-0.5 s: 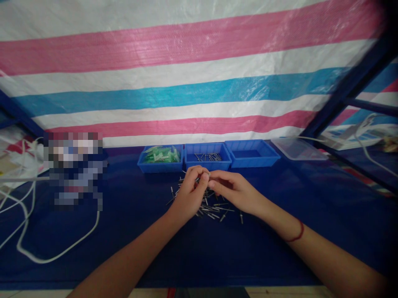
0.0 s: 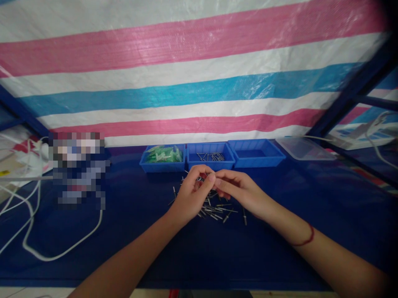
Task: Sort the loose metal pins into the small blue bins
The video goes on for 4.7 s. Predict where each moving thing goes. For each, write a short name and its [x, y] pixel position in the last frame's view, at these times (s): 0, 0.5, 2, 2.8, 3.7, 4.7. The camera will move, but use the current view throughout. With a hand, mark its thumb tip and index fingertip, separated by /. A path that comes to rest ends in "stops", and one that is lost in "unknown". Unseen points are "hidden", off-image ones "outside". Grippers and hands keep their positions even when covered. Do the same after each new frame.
left hand: [213, 176]/[215, 178] [214, 179]/[217, 180] [221, 200]/[221, 203] [220, 204]/[221, 203] [217, 201]/[215, 198] [211, 176]/[213, 175]
right hand: [213, 183]/[211, 187] [220, 178]/[222, 181] [222, 173]/[218, 173] [221, 174]/[217, 176] [219, 175]/[215, 178] [216, 178]/[213, 180]

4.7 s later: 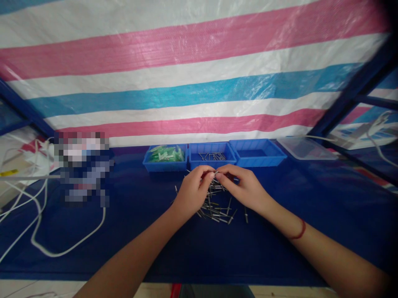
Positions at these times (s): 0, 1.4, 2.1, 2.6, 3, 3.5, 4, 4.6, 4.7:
silver metal pin: [215, 172] [223, 155] hidden hidden hidden hidden hidden hidden hidden
left hand: [213, 175]/[215, 174] [212, 177]/[210, 169] [223, 195]/[226, 195] [223, 193]/[224, 194] [222, 196]/[225, 192] [222, 193]/[221, 192] [217, 192]/[220, 189] stops
right hand: [218, 176]/[214, 178] [228, 160]/[226, 160] [225, 167]/[222, 166] [222, 171]/[218, 172] [222, 172]/[218, 174] [220, 174]/[217, 176] [220, 174]/[216, 176] [220, 175]/[216, 179] [219, 176]/[217, 181]

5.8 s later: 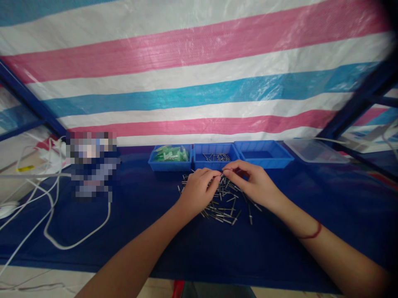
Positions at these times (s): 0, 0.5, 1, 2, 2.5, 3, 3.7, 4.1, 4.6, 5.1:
silver metal pin: [222, 173] [222, 173] [228, 153] hidden hidden hidden hidden hidden hidden hidden
left hand: [219, 178]/[222, 178] [223, 181]/[222, 181] [210, 170]/[213, 165] [228, 196]/[227, 191] [224, 192]/[225, 191] [223, 184]/[223, 183] [218, 174]/[220, 172] [216, 172]/[219, 170] [234, 200]/[235, 191] [228, 198]/[228, 197]
right hand: [226, 173]/[223, 173] [227, 175]/[224, 177] [234, 157]/[233, 157] [229, 170]/[225, 171] [227, 173]/[224, 176] [228, 175]/[223, 178] [219, 179]/[214, 180] [224, 173]/[223, 174] [226, 159]/[228, 153] [228, 167]/[225, 162]

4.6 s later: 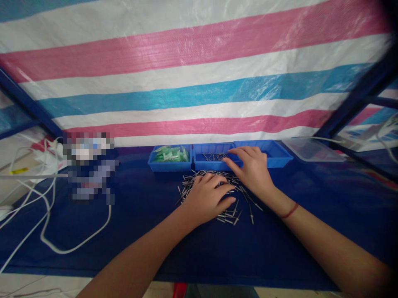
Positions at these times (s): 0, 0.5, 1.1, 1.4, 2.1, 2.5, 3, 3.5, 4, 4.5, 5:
silver metal pin: hidden hidden hidden [224, 175] [223, 173] [222, 173] [226, 150] hidden hidden hidden hidden
left hand: [235, 200]/[236, 190] [229, 198]/[229, 197] [228, 194]/[225, 194] [222, 179]/[228, 175] [222, 179]/[225, 178] [223, 179]/[223, 179] [228, 189]/[229, 182] [235, 205]/[231, 202] [227, 196]/[225, 196] [221, 185]/[221, 186] [221, 187]/[220, 185]
right hand: [227, 159]/[229, 153] [229, 167]/[226, 161] [228, 173]/[224, 175] [226, 181]/[220, 181] [227, 174]/[223, 174] [227, 176]/[222, 175] [232, 156]/[229, 153] [228, 165]/[226, 161] [228, 170]/[223, 167] [229, 171]/[224, 169] [234, 195]/[232, 199]

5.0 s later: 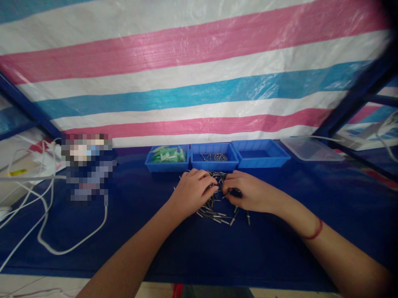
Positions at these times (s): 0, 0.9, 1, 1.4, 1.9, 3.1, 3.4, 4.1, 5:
left hand: [217, 187]/[216, 185] [218, 182]/[219, 186] [219, 182]/[219, 185] [220, 184]/[220, 187] [214, 177]/[212, 177] [221, 184]/[219, 178] [218, 179]/[218, 178] [214, 177]/[216, 174] [214, 177]/[218, 175]
right hand: [230, 195]/[228, 199] [219, 178]/[219, 181] [219, 178]/[218, 181] [219, 180]/[216, 181] [221, 177]/[216, 178] [223, 183]/[227, 188] [218, 179]/[220, 187] [218, 181]/[218, 180] [219, 175]/[216, 172]

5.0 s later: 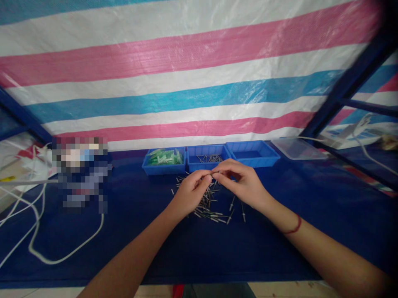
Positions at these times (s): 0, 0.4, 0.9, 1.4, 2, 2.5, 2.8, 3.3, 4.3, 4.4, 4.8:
silver metal pin: [212, 173] [215, 156] hidden hidden hidden hidden hidden hidden hidden hidden hidden
silver metal pin: hidden hidden hidden [217, 177] [215, 175] [215, 175] [218, 163] hidden hidden hidden hidden
left hand: [211, 178]/[215, 176] [204, 186]/[209, 187] [204, 183]/[209, 183] [216, 181]/[216, 179] [212, 180]/[214, 176] [212, 179]/[214, 178] [208, 174]/[211, 168] [201, 195]/[201, 195] [202, 198]/[201, 199] [202, 198]/[201, 199] [203, 187]/[203, 189]
right hand: [216, 176]/[212, 174] [220, 162]/[217, 158] [221, 201]/[225, 203] [218, 182]/[220, 187] [217, 181]/[215, 185] [220, 181]/[219, 180] [224, 167]/[222, 166] [220, 168]/[217, 162] [209, 193]/[208, 197] [208, 194]/[208, 198] [208, 191]/[208, 195]

